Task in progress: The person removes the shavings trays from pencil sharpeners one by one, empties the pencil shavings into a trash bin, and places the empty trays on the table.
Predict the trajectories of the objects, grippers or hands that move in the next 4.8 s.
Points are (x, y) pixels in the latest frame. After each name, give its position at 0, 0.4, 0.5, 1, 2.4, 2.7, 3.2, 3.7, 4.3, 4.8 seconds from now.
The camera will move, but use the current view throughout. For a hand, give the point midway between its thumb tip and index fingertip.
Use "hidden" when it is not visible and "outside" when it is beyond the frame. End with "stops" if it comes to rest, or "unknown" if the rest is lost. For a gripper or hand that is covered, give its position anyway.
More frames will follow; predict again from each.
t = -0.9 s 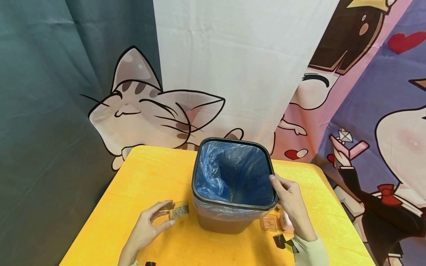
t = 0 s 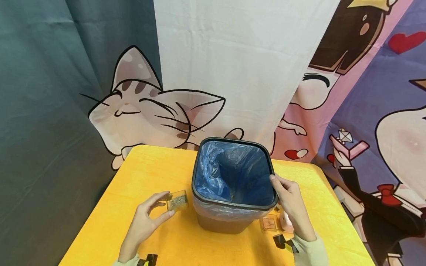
clear yellowish shavings tray: (177, 200) (177, 197) (177, 197) (175, 191) (176, 178) (177, 177) (179, 174) (186, 171) (195, 167) (206, 168)
left hand: (170, 203) (171, 200) (170, 199) (168, 194) (167, 182) (168, 181) (172, 178) (178, 175) (190, 172) (200, 172)

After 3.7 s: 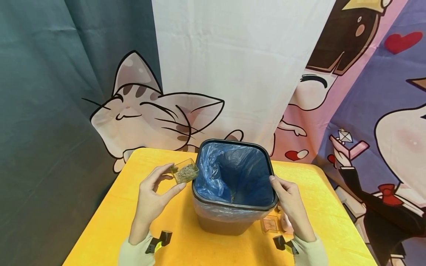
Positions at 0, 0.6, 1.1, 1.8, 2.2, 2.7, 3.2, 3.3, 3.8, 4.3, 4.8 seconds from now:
clear yellowish shavings tray: (186, 171) (195, 168) (205, 169) (221, 172) (227, 174) (229, 174) (232, 173) (233, 172) (239, 174) stops
left hand: (178, 176) (190, 172) (200, 173) (217, 176) (223, 179) (225, 180) (227, 181) (228, 182) (235, 186) stops

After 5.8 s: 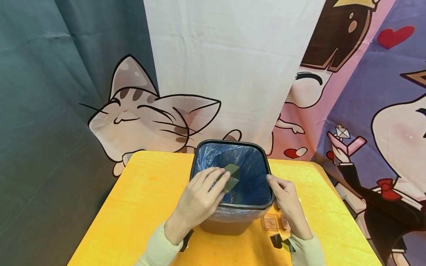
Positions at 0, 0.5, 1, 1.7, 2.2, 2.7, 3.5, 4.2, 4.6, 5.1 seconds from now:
clear yellowish shavings tray: (230, 177) (228, 178) (228, 179) (222, 177) (213, 175) (205, 173) (192, 172) (178, 173) (175, 174) (171, 176)
left hand: (227, 182) (222, 182) (223, 183) (213, 178) (204, 175) (195, 172) (182, 172) (168, 174) (165, 177) (161, 180)

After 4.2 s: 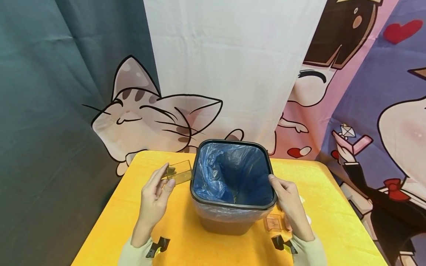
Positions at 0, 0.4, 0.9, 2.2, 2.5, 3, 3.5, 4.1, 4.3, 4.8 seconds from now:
clear yellowish shavings tray: (179, 173) (175, 175) (172, 176) (177, 194) (176, 198) (177, 204) (176, 210) (180, 216) (183, 220) (192, 228)
left hand: (169, 174) (166, 177) (162, 180) (168, 195) (168, 199) (168, 205) (168, 211) (173, 218) (176, 221) (185, 228)

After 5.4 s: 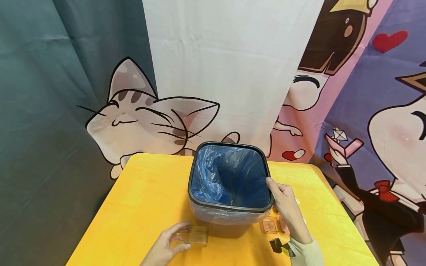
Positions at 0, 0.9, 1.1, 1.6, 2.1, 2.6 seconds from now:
clear yellowish shavings tray: (198, 236) (219, 241) (225, 243) (237, 247) (254, 248) (268, 248)
left hand: (189, 236) (211, 241) (218, 242) (230, 245) (247, 248) (261, 248)

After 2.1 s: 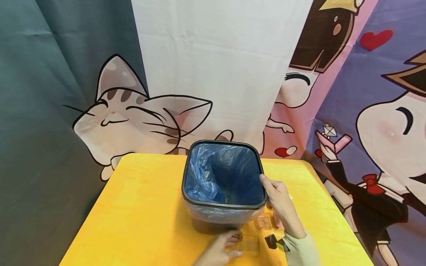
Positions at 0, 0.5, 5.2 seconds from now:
clear yellowish shavings tray: (249, 245) (263, 245) hidden
left hand: (242, 245) (256, 245) unknown

